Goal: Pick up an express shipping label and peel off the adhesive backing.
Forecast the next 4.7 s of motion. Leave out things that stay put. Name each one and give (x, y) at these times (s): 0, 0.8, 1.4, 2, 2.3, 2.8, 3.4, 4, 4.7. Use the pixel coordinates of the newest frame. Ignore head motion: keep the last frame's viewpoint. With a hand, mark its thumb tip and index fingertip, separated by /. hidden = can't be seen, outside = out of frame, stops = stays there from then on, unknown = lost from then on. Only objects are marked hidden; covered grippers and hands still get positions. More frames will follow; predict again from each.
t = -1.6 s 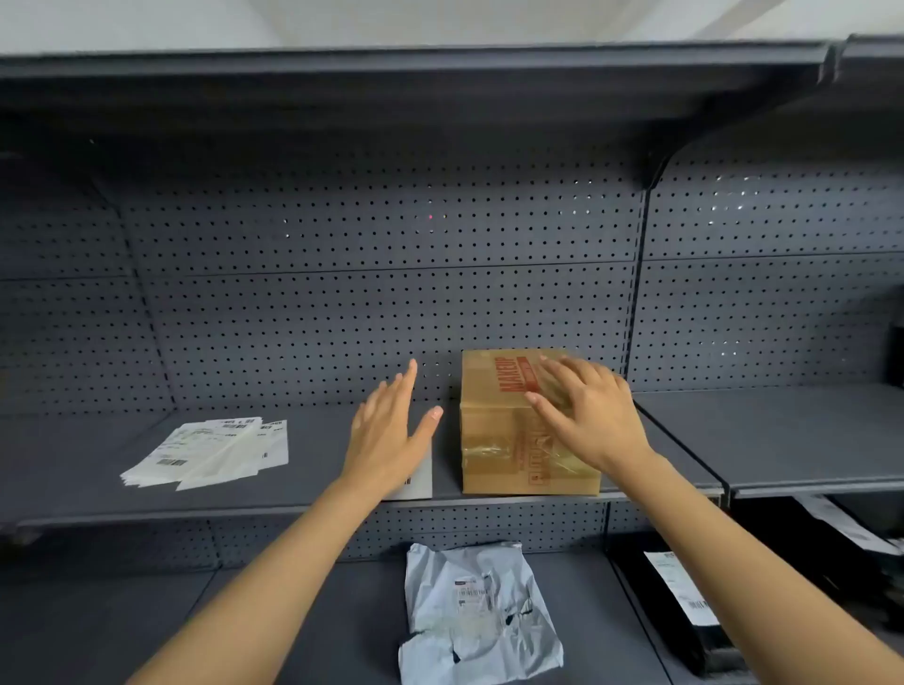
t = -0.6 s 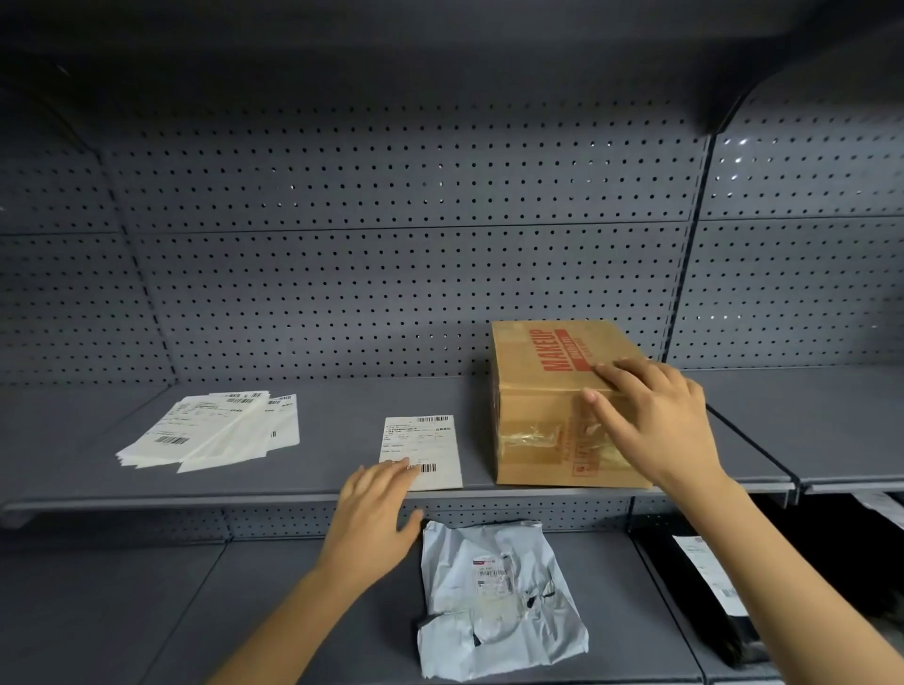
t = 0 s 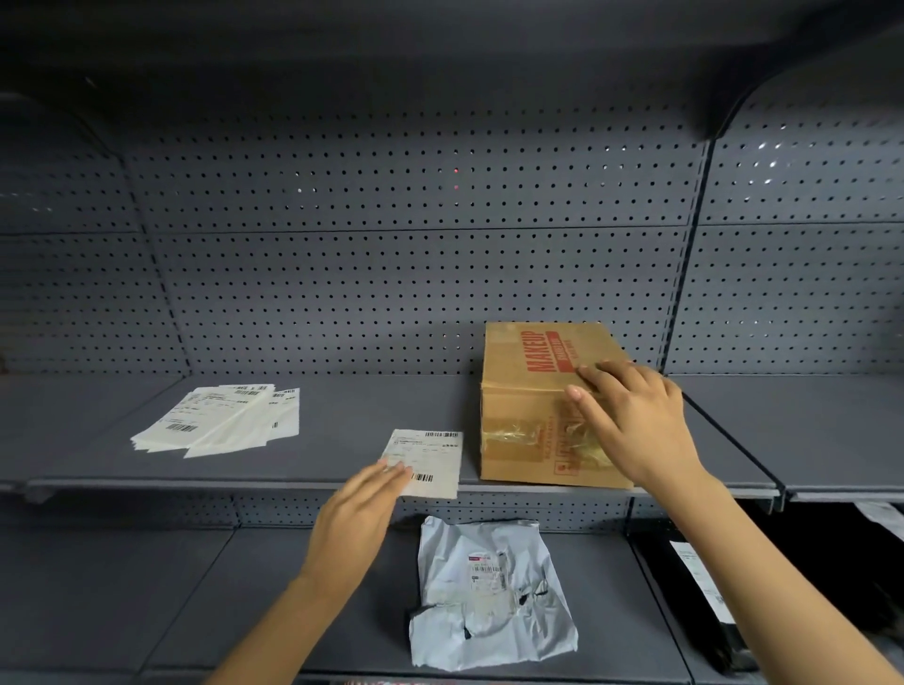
white shipping label: (422, 463) (464, 343) (542, 354) (567, 382) (571, 380) (567, 386) (567, 386) (554, 363) (520, 328)
left hand: (385, 501)/(409, 482) (426, 380)/(424, 357) (484, 406)/(514, 369) (476, 317)/(496, 320) (476, 332)/(492, 336) (471, 336)/(486, 342) (477, 342)/(489, 346) (484, 318)/(496, 322) (517, 285)/(536, 292)
right hand: (575, 386)/(580, 367) (539, 353)/(524, 360) (558, 358)/(548, 342) (587, 371)/(576, 365) (590, 369)/(577, 363) (586, 373)/(575, 365) (580, 373)/(571, 348) (564, 348)/(569, 291) (521, 290)/(516, 291)

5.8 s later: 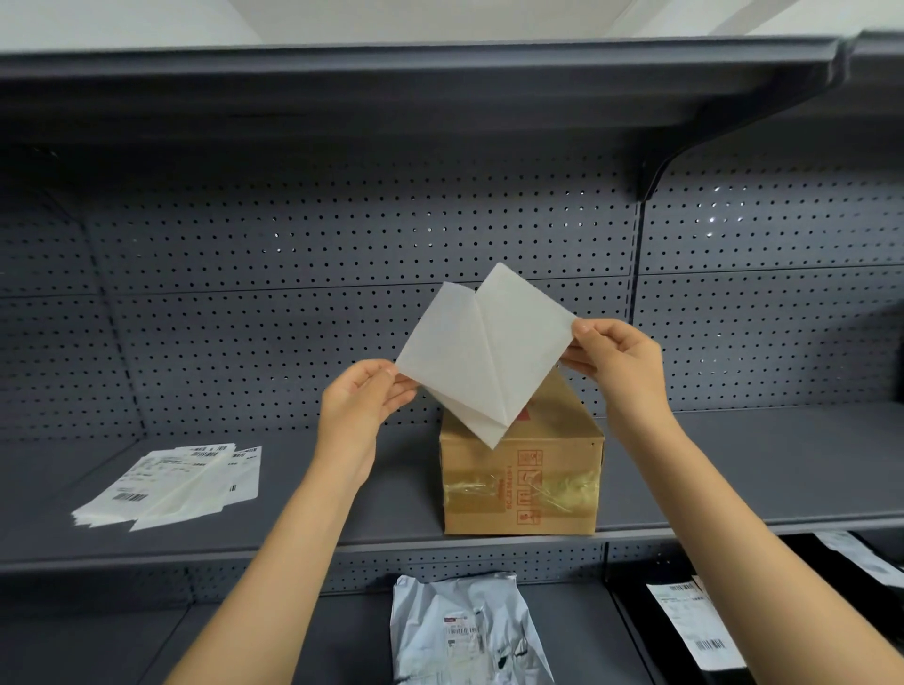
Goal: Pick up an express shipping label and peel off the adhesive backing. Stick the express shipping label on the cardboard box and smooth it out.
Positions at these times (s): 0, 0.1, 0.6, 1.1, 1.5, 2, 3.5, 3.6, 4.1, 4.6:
white shipping label: (523, 339) (527, 331) (548, 330) (552, 325) (521, 344) (522, 348) (525, 334) (520, 329) (492, 340) (493, 345)
translucent white backing paper: (445, 353) (435, 350) (413, 365) (329, 423) (339, 448) (363, 472) (332, 458) stops
left hand: (390, 368)/(404, 367) (374, 367)/(387, 366) (323, 379)/(333, 377) (286, 393)/(294, 394) (311, 421)/(320, 424) (332, 442)/(340, 444) (498, 376)/(499, 378) (491, 369)/(491, 368) (457, 340)/(461, 342) (447, 343)/(455, 338)
right hand: (575, 323)/(567, 328) (586, 321)/(577, 326) (626, 317)/(610, 319) (640, 307)/(628, 311) (605, 321)/(593, 325) (605, 325)/(594, 329) (547, 335)/(540, 339) (541, 334)/(533, 334) (574, 329)/(556, 324) (539, 348)/(537, 349)

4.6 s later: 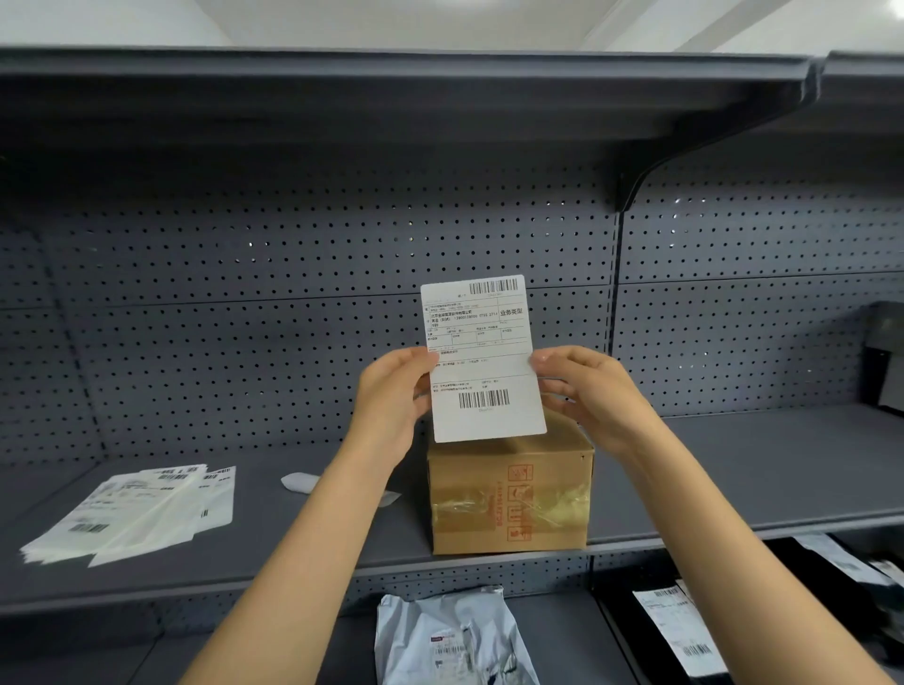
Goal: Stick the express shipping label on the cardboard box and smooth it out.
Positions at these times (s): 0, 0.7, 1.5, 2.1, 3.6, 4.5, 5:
white shipping label: (482, 359) (488, 340) (495, 401) (496, 408) (496, 414) stops
left hand: (434, 357)/(442, 352) (452, 339)/(438, 332) (460, 390)/(461, 389) (461, 402)/(460, 395) (459, 398)/(484, 388) (469, 391)/(478, 394) (474, 391)/(490, 386)
right hand: (529, 361)/(527, 362) (523, 336)/(525, 340) (530, 388)/(531, 392) (530, 394)/(528, 400) (504, 396)/(490, 399) (521, 392)/(508, 390) (499, 389)/(490, 392)

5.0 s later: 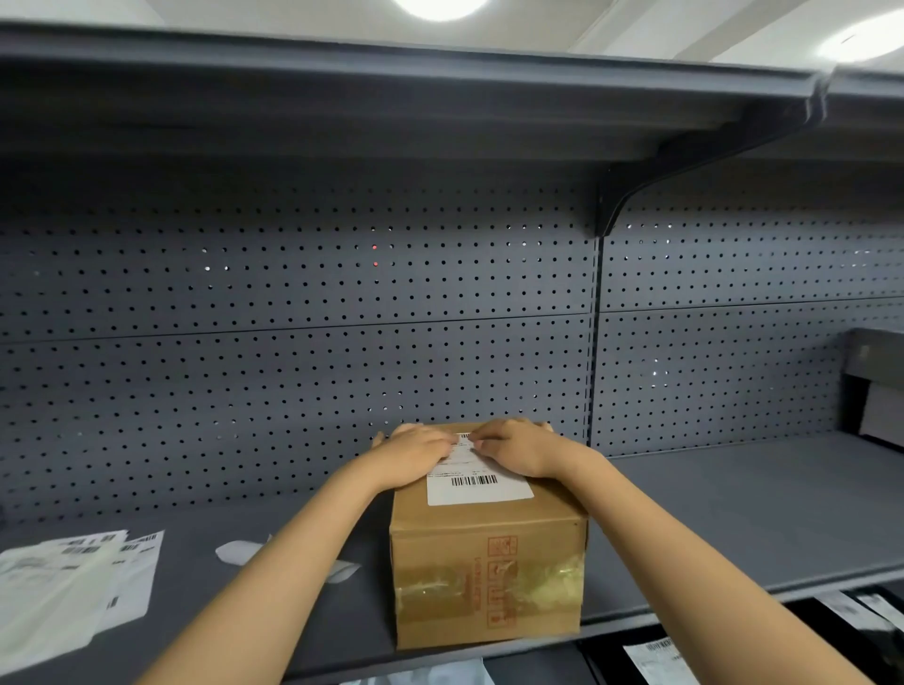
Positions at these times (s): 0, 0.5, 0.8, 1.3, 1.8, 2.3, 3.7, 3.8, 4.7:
left hand: (446, 440)/(464, 431) (450, 434)/(466, 442) (423, 434)/(434, 431) (444, 458)/(472, 454) (427, 468)/(452, 454) (427, 487)/(449, 473) (431, 543)/(441, 490) stops
right hand: (474, 437)/(464, 437) (472, 435)/(460, 433) (500, 432)/(491, 431) (480, 453)/(465, 459) (494, 456)/(479, 450) (511, 483)/(500, 470) (537, 508)/(524, 492) (538, 512)/(525, 495) (552, 528)/(525, 494)

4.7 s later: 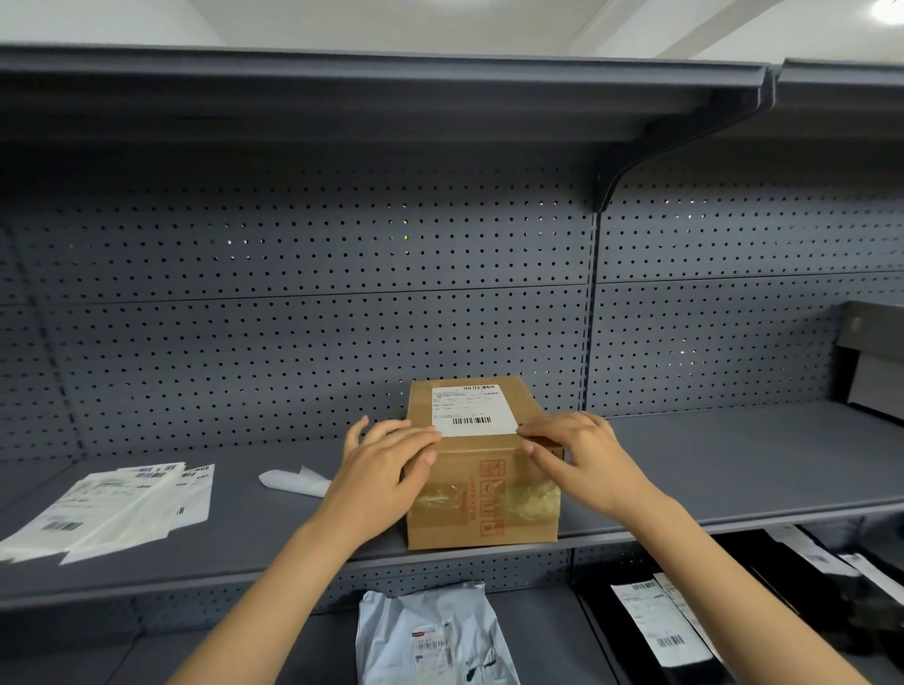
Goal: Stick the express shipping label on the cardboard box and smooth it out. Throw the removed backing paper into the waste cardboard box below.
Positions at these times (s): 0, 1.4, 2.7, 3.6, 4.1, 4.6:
translucent white backing paper: (299, 482) (299, 482) (334, 490) (300, 478) outside hidden
brown cardboard box with red print: (482, 463) (463, 407) (466, 409) (466, 409) (466, 409) hidden
left hand: (431, 454)/(443, 426) (408, 460)/(402, 420) (322, 470)/(279, 477) (296, 481)/(298, 474) outside unknown
right hand: (527, 445)/(512, 428) (521, 460)/(522, 425) (503, 459)/(514, 465) (434, 485)/(436, 485) (213, 640)/(213, 636) outside

